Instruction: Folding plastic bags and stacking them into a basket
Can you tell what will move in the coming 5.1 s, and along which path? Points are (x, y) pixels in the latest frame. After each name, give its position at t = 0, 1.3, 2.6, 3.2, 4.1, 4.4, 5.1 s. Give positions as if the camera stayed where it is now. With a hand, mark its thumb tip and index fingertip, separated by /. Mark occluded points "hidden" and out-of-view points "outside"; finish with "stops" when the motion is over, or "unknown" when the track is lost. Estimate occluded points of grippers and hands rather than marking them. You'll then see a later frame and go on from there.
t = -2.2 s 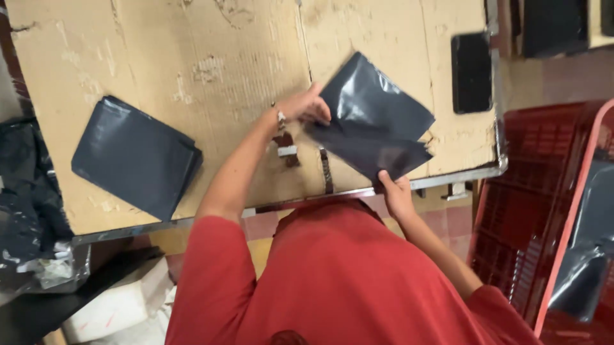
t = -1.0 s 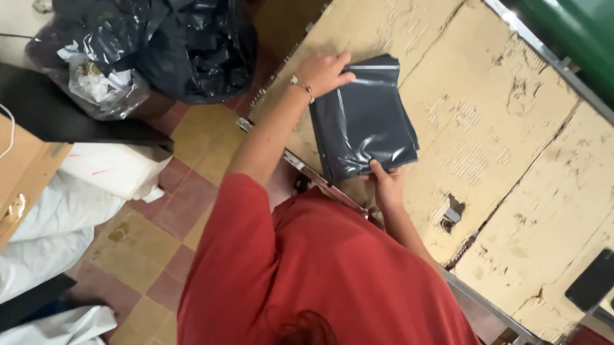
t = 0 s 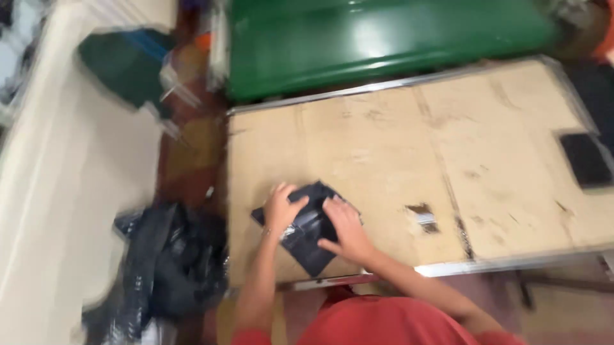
black plastic bag bundle: (309, 228) outside hidden hidden hidden hidden hidden
black plastic bag bundle: hidden hidden (297, 19) (285, 71) (304, 201) (293, 198) (282, 229)
black plastic bag bundle: hidden hidden (421, 5) (420, 67) (445, 146) stops
left hand: (309, 199)/(297, 188) outside (319, 117)/(315, 123) (279, 160)/(280, 160) (325, 328)/(318, 320) (309, 317)/(308, 315) (221, 306)/(221, 301)
right hand: (317, 247)/(321, 207) outside (456, 117)/(441, 116) (470, 148)/(456, 151) (363, 234)/(377, 206) (349, 233)/(344, 217) (408, 255)/(399, 238)

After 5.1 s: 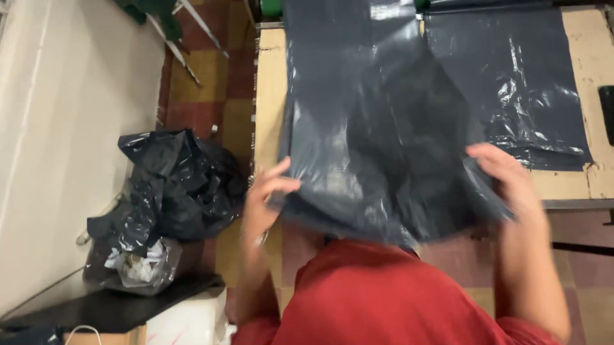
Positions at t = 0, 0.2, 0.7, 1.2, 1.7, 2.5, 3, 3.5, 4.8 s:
black plastic bag bundle: (369, 120) (371, 150) (352, 95) (355, 82) (355, 87) (347, 115) (370, 145) (381, 141) (347, 134)
black plastic bag bundle: (513, 86) (513, 86) (513, 86) (513, 86) (513, 86) (513, 86) (513, 86) (513, 86) (492, 86)
left hand: (292, 194)/(294, 189) (252, 235)/(271, 231) (272, 44)/(270, 46) (291, 76)/(277, 68) (346, 77)/(356, 76) (308, 168)/(302, 148) (345, 165)/(342, 168) (335, 128)/(327, 133) (502, 139)/(499, 139)
right hand: (484, 167)/(473, 152) (551, 254)/(524, 219) (440, 51)/(430, 41) (398, 40)/(413, 19) (389, 48)/(390, 39) (378, 166)/(372, 140) (358, 202)/(349, 194) (402, 167)/(389, 170) (540, 92)/(577, 85)

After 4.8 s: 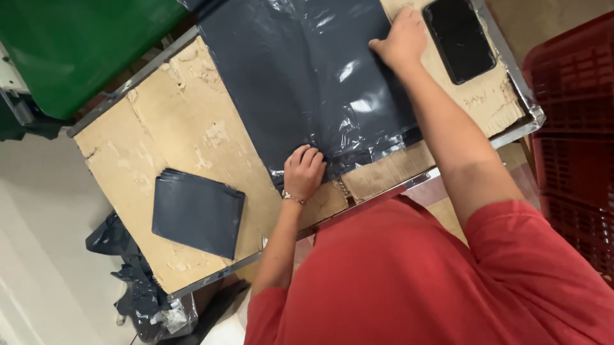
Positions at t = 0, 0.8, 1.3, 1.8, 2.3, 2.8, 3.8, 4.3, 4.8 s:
black plastic bag bundle: (307, 77) (326, 71) (326, 89) (335, 178) (313, 63) (316, 67) (320, 93) (330, 98) (334, 118)
left hand: (322, 158)/(321, 157) (273, 152)/(268, 154) (235, 188)/(224, 179) (203, 310)/(209, 293) (220, 85)/(224, 88) (274, 167)/(267, 164) (323, 131)/(303, 112) (268, 63)/(245, 52) (227, 106)/(262, 94)
right hand: (368, 44)/(402, 16) (372, 58)/(374, 57) (409, 81)/(422, 40) unknown

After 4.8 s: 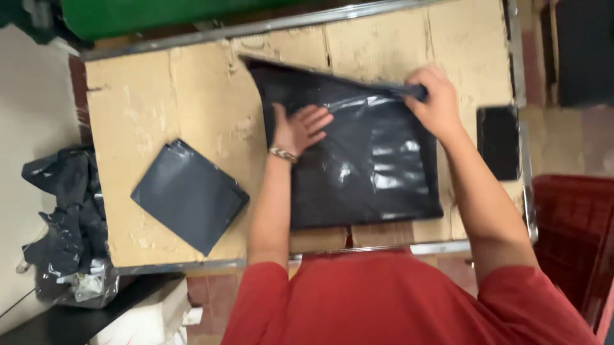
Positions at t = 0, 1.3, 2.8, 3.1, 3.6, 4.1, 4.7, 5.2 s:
black plastic bag bundle: (355, 153) (387, 194) (194, 190) (195, 190) (195, 198) (332, 278) outside hidden
left hand: (275, 104)/(314, 109) (367, 201)/(366, 200) (162, 165)/(149, 157) (157, 168)/(149, 166) (182, 161)/(162, 149) (321, 320)/(319, 294) (431, 317)/(437, 303) (300, 182)/(302, 179)
right hand: (407, 99)/(411, 90) (357, 248)/(352, 234) (227, 206)/(227, 193) (221, 215)/(227, 189) (186, 262)/(181, 233) (362, 265)/(371, 246) outside outside

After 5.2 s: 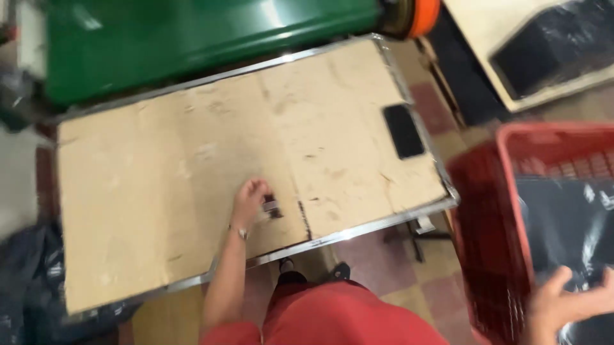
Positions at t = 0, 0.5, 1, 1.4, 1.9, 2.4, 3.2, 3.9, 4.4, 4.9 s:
black plastic bag bundle: hidden outside (116, 39) (78, 100) (143, 194) (159, 213) (124, 222) (53, 224) outside (143, 168)
black plastic bag bundle: hidden outside outside (233, 56) (255, 144) stops
left hand: (265, 186)/(267, 186) (153, 100)/(167, 106) (136, 88)/(151, 91) (117, 177)/(130, 175) (174, 271)/(172, 275) (180, 195)/(183, 189) (165, 261)/(164, 265) (107, 313)/(98, 296) outside (78, 156)/(87, 165)
right hand: (563, 273)/(603, 282) (285, 92)/(279, 94) (290, 51)/(287, 62) (299, 166)/(290, 173) (244, 222)/(248, 211) (244, 233)/(247, 209) (249, 222)/(249, 215) (185, 224)/(181, 204) (217, 281)/(213, 267) (218, 113)/(221, 112)

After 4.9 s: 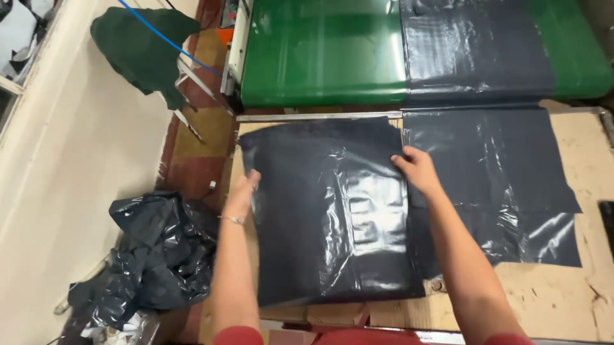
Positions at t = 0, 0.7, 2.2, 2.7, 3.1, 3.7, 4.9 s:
black plastic bag bundle: (331, 211) (336, 204) (324, 251) (337, 282) (343, 267) (326, 258) (326, 258)
black plastic bag bundle: (489, 144) (489, 144) (489, 144) (489, 144) (489, 144) (474, 173) (467, 191)
left hand: (257, 172)/(254, 177) (280, 177)/(261, 168) (293, 297)/(289, 276) (317, 280)/(318, 285) (297, 246)/(293, 241) (498, 204)/(517, 193) (505, 271)/(500, 254)
right hand: (396, 161)/(399, 161) (364, 147)/(369, 120) (368, 294)/(359, 270) (338, 335)/(332, 333) (391, 298)/(383, 294) (570, 183)/(574, 187) (566, 266)/(569, 256)

